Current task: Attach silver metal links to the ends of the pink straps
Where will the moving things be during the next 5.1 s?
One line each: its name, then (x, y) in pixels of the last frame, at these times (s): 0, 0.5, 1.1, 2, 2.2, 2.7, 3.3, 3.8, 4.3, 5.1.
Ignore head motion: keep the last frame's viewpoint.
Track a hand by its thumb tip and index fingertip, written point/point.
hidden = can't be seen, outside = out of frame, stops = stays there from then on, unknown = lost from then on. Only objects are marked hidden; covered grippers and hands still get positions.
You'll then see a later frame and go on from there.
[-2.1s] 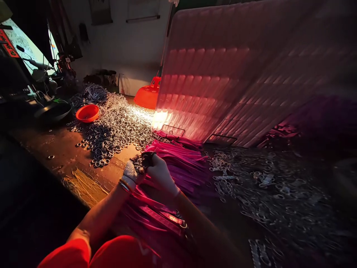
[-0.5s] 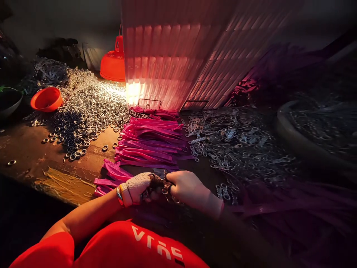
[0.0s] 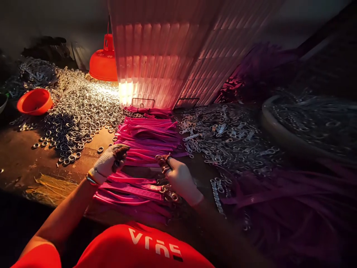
bunch of silver metal rings: (118, 163) (125, 155) (133, 147) hidden hidden hidden hidden hidden hidden hidden
pink strap: hidden hidden hidden hidden hidden hidden (135, 166) (136, 168) (134, 167) (148, 179)
right hand: (161, 164)/(157, 164) (161, 162)/(156, 159) (160, 184)/(154, 180) (178, 187)/(171, 172) (171, 178)/(162, 166) (167, 177)/(159, 172) (162, 197)/(159, 197) (161, 194)/(154, 182) (159, 193)/(159, 195) (200, 164)/(201, 165)

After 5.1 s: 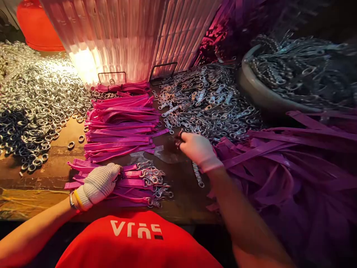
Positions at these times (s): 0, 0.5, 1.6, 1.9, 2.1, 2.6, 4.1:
pink strap: hidden hidden (123, 143) (140, 143) (140, 149) (102, 163) hidden
silver metal link: hidden (166, 125) (148, 152) (152, 145) (153, 150) (137, 172) hidden
left hand: (112, 177)/(120, 172) (117, 175)/(119, 179) (134, 147)/(138, 146) (139, 145)/(143, 142) (134, 151)/(141, 147) (133, 177)/(131, 181) (135, 170)/(145, 170)
right hand: (176, 142)/(178, 143) (170, 130)/(170, 128) (154, 154)/(148, 149) (151, 148)/(144, 144) (151, 154)/(142, 150) (149, 182)/(142, 179) (175, 136)/(175, 133)

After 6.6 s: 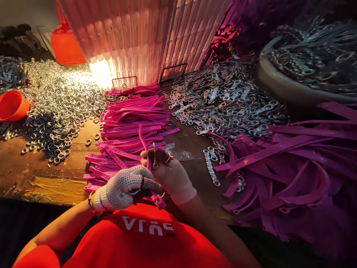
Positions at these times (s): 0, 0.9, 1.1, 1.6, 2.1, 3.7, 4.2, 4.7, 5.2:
bunch of silver metal rings: (136, 193) (134, 178) (136, 177) hidden hidden hidden (139, 174) (108, 161) (104, 171)
pink strap: (148, 160) (149, 201) (148, 198) (145, 194) (143, 192) (128, 174) (141, 186) (141, 186) hidden
silver metal link: (162, 156) (149, 158) (153, 163) (153, 167) (152, 167) (156, 199) hidden hidden hidden
left hand: (150, 195)/(162, 192) (150, 161)/(148, 169) (150, 162)/(146, 175) (144, 173)/(146, 178) (144, 171)/(146, 177) unknown
right hand: (149, 158)/(143, 164) (165, 175)/(152, 165) (164, 171)/(156, 168) (165, 174)/(159, 174) (164, 173)/(163, 177) (151, 181)/(155, 176) (182, 117)/(181, 116) (145, 164)/(143, 165) (132, 169)/(132, 168)

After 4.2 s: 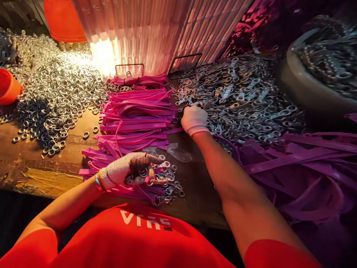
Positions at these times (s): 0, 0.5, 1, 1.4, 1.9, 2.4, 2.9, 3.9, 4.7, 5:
bunch of silver metal rings: (139, 176) (107, 159) (102, 170) (103, 180) (122, 190) (128, 190) hidden hidden hidden hidden
pink strap: hidden hidden (117, 154) (121, 155) (116, 153) (118, 161) (123, 164) (118, 164) (113, 162) (115, 157)
silver metal link: (182, 111) hidden hidden hidden (145, 167) (146, 170) (145, 169) (140, 177) hidden hidden
left hand: (152, 163)/(162, 163) (116, 146)/(123, 140) (108, 153)/(115, 148) (110, 163)/(118, 158) (138, 176)/(144, 161) (145, 178)/(144, 175) (141, 170)/(137, 179) (138, 169)/(132, 178) unknown
right hand: (188, 114)/(188, 113) (146, 164)/(143, 164) (131, 166)/(130, 166) (135, 172)/(132, 172) (155, 175)/(141, 166) (153, 176)/(137, 166) (155, 173)/(146, 166) (141, 179)/(145, 183) (133, 179)/(127, 175) (140, 184)/(130, 175)

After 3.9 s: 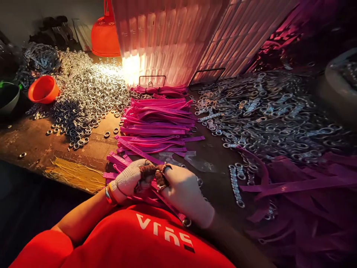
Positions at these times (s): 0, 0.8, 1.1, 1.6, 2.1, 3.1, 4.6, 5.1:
pink strap: (144, 155) (139, 153) (138, 151) (165, 156) (160, 158) (160, 172) hidden hidden
silver metal link: hidden hidden hidden hidden hidden hidden (171, 177) (174, 165)
right hand: (160, 177)/(163, 182) (152, 175)/(146, 171) (158, 182)/(149, 172) (181, 180)/(168, 167) (181, 182)/(176, 180) (192, 183)/(192, 181) (170, 173)/(164, 163) (175, 161)/(174, 156)

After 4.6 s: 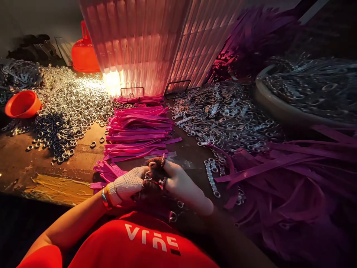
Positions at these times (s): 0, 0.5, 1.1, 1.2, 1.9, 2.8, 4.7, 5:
bunch of silver metal rings: (143, 188) (138, 188) hidden hidden hidden hidden (134, 165) (144, 167)
silver metal link: (154, 179) (156, 168) (153, 165) (151, 160) (161, 170) (160, 172) hidden hidden
left hand: (162, 187)/(158, 182) (155, 170)/(153, 174) (154, 163)/(148, 171) (145, 155)/(141, 162) unknown
right hand: (153, 175)/(147, 167) (156, 164)/(155, 159) (155, 174)/(158, 177) (155, 167)/(157, 173) (159, 173)/(151, 169) (168, 184)/(163, 183) unknown

